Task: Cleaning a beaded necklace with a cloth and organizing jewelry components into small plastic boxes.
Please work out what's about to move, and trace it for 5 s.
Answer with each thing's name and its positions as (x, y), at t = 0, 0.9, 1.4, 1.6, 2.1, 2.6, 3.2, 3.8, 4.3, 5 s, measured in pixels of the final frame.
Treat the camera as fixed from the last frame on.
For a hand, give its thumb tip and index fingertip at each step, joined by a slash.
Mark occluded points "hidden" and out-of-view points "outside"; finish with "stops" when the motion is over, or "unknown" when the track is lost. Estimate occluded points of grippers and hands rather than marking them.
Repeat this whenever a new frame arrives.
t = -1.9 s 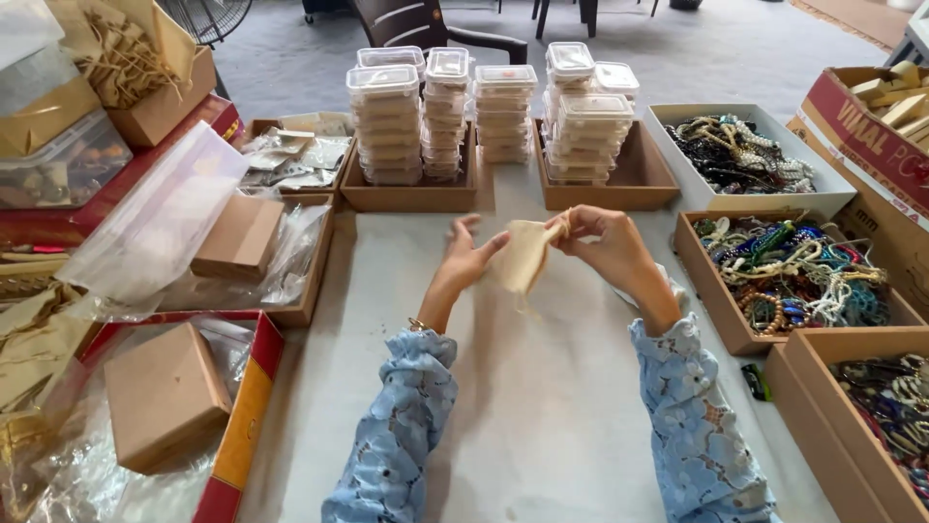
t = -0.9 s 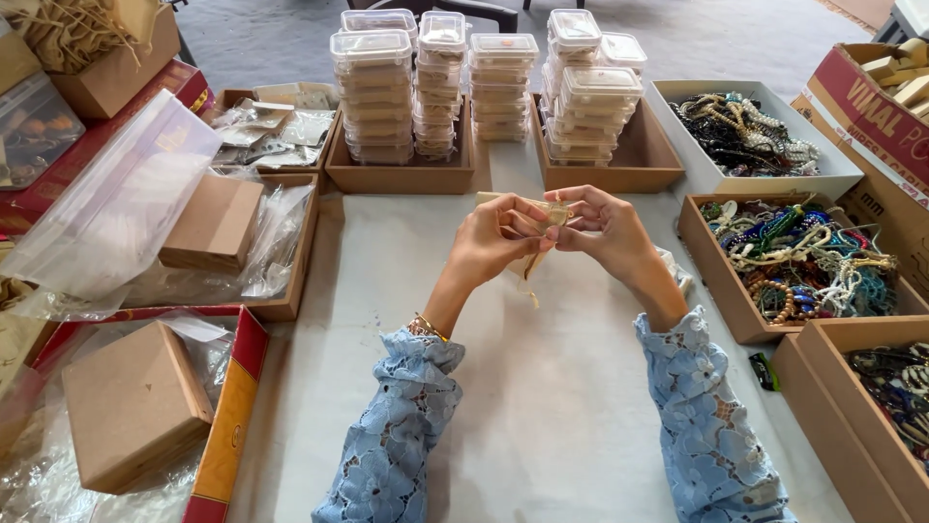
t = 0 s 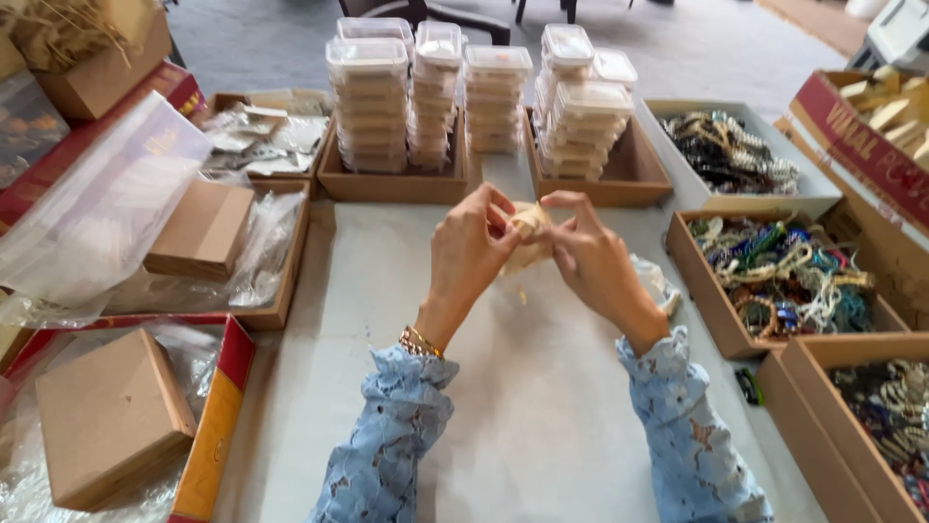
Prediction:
beige drawstring pouch: (525, 238) (537, 277) (546, 269) (542, 265) (520, 253) (435, 219) (444, 216) (502, 272) (517, 294) (524, 261)
small clear packet of dark beads: (454, 272) (454, 272) (454, 272) (454, 272) (454, 272) (454, 272) (467, 277) (566, 230) (543, 269) (558, 227)
left hand: (516, 228)/(506, 214) (541, 269)/(529, 241) (552, 304)/(557, 212) (549, 297)/(556, 220) (535, 285)/(537, 223) (460, 221)/(436, 177) (454, 241)/(438, 188) (490, 308)/(491, 239) (514, 322)/(527, 256) (537, 258)/(519, 219)
right hand: (556, 248)/(534, 238) (557, 265)/(554, 263) (554, 268)/(553, 257) (561, 265)/(553, 261) (543, 259)/(530, 237) (512, 256)/(500, 237) (477, 280)/(466, 263) (577, 242)/(568, 220) (555, 274)/(544, 257) (566, 232)/(567, 220)

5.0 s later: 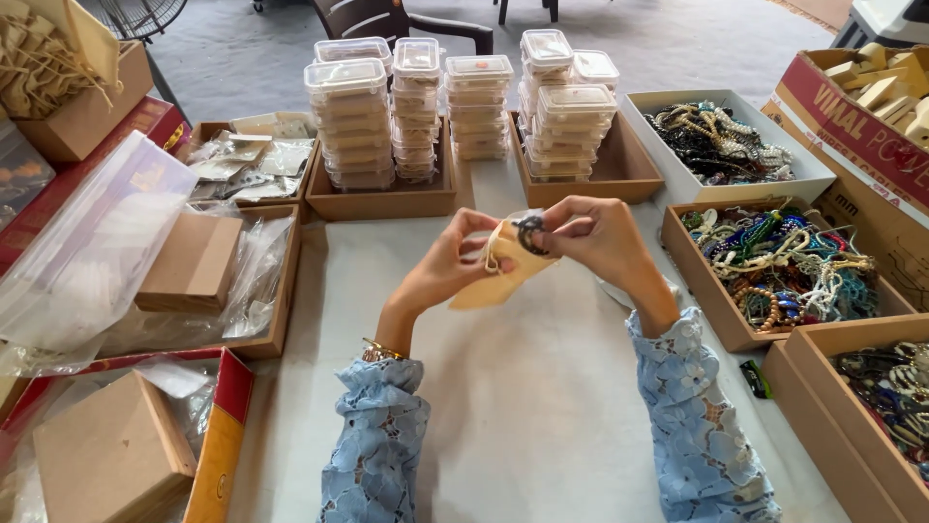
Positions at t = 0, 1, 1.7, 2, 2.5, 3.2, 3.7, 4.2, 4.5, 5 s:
beige drawstring pouch: (501, 269) (494, 270) (498, 274) (496, 275) (508, 251) (512, 231) (506, 236) (509, 239) (510, 240) (534, 222)
left hand: (512, 265)/(494, 227) (497, 235)/(506, 227) (502, 236)/(510, 228) (500, 237)/(507, 228) (501, 227)/(495, 203) (505, 234)/(500, 227) (506, 238)/(501, 234) (509, 241)/(502, 237) (512, 245)/(502, 238) (504, 238)/(510, 242)
right hand: (540, 238)/(540, 226) (534, 247)/(525, 238) (526, 251)/(527, 246) (528, 252)/(520, 244) (540, 238)/(532, 229) (550, 222)/(549, 217) (536, 232)/(531, 218) (534, 244)/(528, 227) (539, 257)/(526, 244) (563, 217)/(557, 212)

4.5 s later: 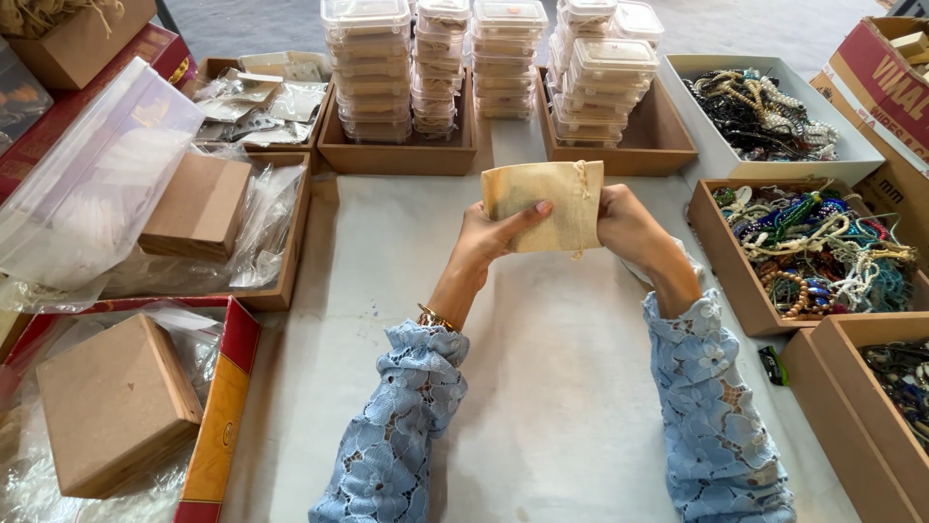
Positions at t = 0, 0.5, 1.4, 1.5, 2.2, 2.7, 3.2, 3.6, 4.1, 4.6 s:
beige drawstring pouch: (543, 205) (570, 187) (561, 194) (560, 195) (560, 199) (554, 199) (562, 188) (565, 192) (573, 209) (582, 230)
left hand: (548, 209)/(534, 202) (539, 202)/(541, 207) (546, 213)/(537, 200) (543, 211)/(532, 199) (541, 207)/(527, 196) (533, 209)/(506, 193) (545, 210)/(519, 198) (545, 218)/(521, 212) (554, 247)/(505, 170) (576, 258)/(570, 244)
right hand: (571, 225)/(559, 210) (602, 183)/(594, 178) (580, 224)/(573, 189) (577, 222)/(569, 194) (573, 226)/(566, 208) (585, 227)/(575, 197) (576, 202)/(581, 178) (598, 209)/(589, 161) (607, 204)/(600, 176) (607, 204)/(599, 184)

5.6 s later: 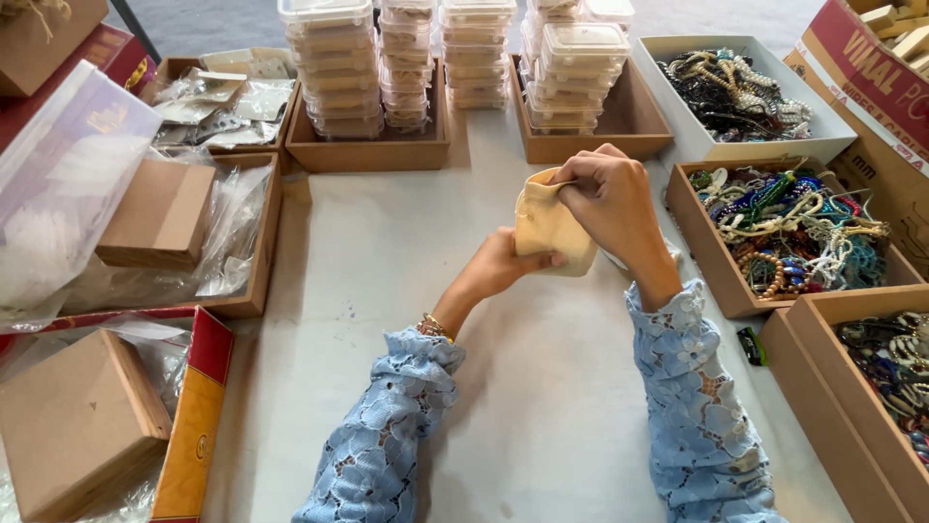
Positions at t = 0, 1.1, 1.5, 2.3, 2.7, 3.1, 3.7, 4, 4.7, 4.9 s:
beige drawstring pouch: (553, 227) (549, 228) (548, 224) (534, 187) (539, 218) (537, 204) (538, 210) (547, 209) (524, 172) (516, 172)
left hand: (559, 258)/(552, 248) (556, 256)/(547, 249) (558, 256)/(549, 245) (541, 205)/(537, 200) (518, 199)/(531, 182) (509, 189)/(518, 162) (513, 199)/(526, 166) (524, 226)/(542, 168) (508, 188)/(516, 163) (505, 174)/(508, 167)
right hand: (567, 186)/(555, 180) (564, 190)/(552, 180) (563, 189)/(553, 178) (547, 171)/(629, 71) (549, 197)/(540, 169) (557, 194)/(551, 156) (569, 175)/(563, 158) (578, 183)/(566, 162) (565, 160)/(548, 150) (558, 158)/(541, 152)

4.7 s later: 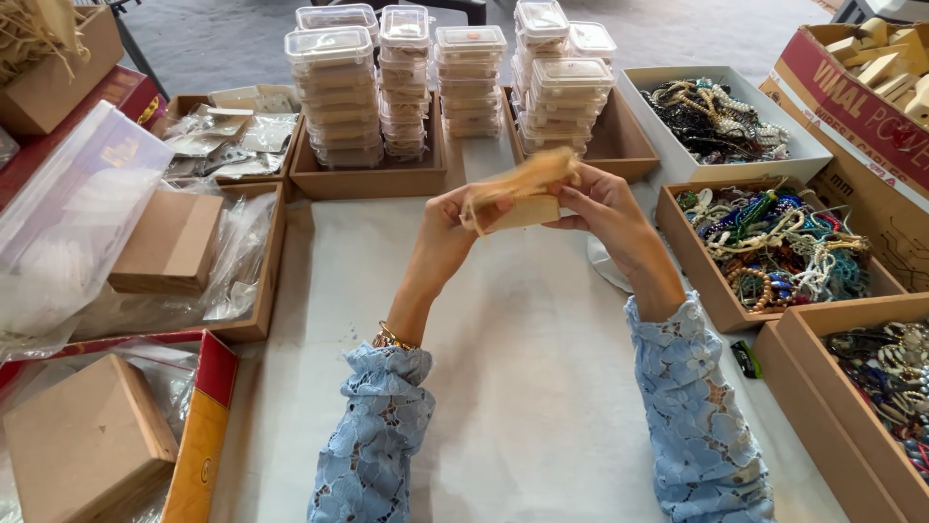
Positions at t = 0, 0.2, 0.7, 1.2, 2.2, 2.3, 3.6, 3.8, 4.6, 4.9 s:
beige drawstring pouch: (520, 196) (512, 196) (516, 201) (519, 203) (519, 204) (517, 203) (528, 223) (532, 229) (540, 244) (531, 247)
left hand: (505, 211)/(512, 188) (503, 198)/(505, 192) (503, 206)/(504, 191) (507, 211)/(505, 185) (517, 231)/(507, 191) (514, 227)/(504, 192) (529, 227)/(522, 185) (535, 229)/(509, 193) (535, 263)/(545, 212) (526, 263)/(533, 205)
right hand: (559, 185)/(542, 175) (552, 183)/(535, 177) (538, 201)/(532, 176) (547, 198)/(544, 178) (550, 186)/(539, 187) (551, 181)/(537, 188) (540, 205)/(537, 188) (542, 196)/(535, 189) (549, 195)/(547, 191) (545, 203)/(534, 197)

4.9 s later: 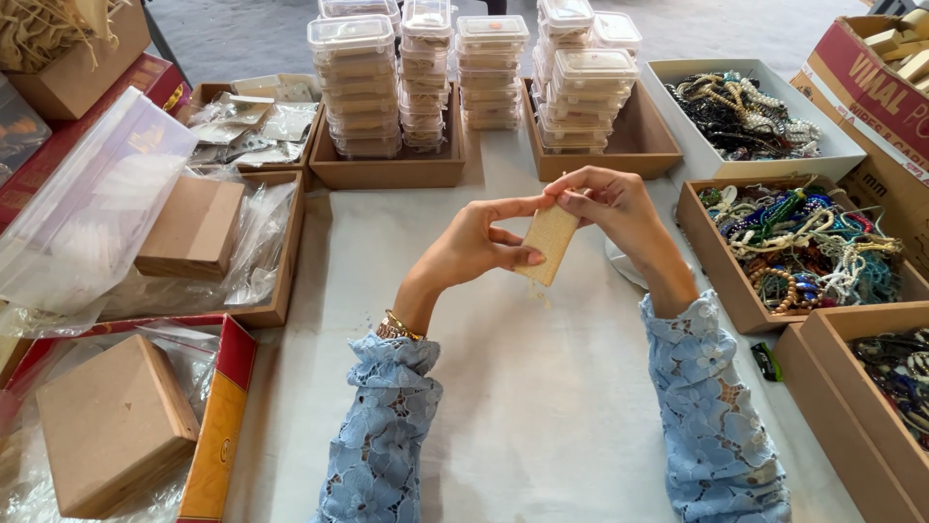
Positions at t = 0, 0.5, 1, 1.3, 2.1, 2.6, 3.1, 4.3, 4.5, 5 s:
beige drawstring pouch: (547, 241) (543, 246) (538, 218) (542, 238) (492, 232) (491, 246) (545, 232) (536, 228) (486, 239) hidden
left hand: (542, 257)/(551, 198) (539, 262)/(538, 217) (538, 237)/(522, 181) (545, 245)/(524, 203) (498, 226)/(487, 214) (482, 234)/(478, 229) (559, 259)/(536, 222) (544, 243)/(533, 194) (489, 234)/(472, 193) (442, 224)/(433, 204)
right hand: (563, 196)/(552, 190) (554, 211)/(545, 202) (555, 199)/(544, 183) (551, 209)/(547, 190) (569, 177)/(589, 157) (542, 211)/(541, 181) (549, 209)/(544, 202) (540, 201)/(540, 202) (548, 191)/(543, 186) (541, 203)/(535, 191)

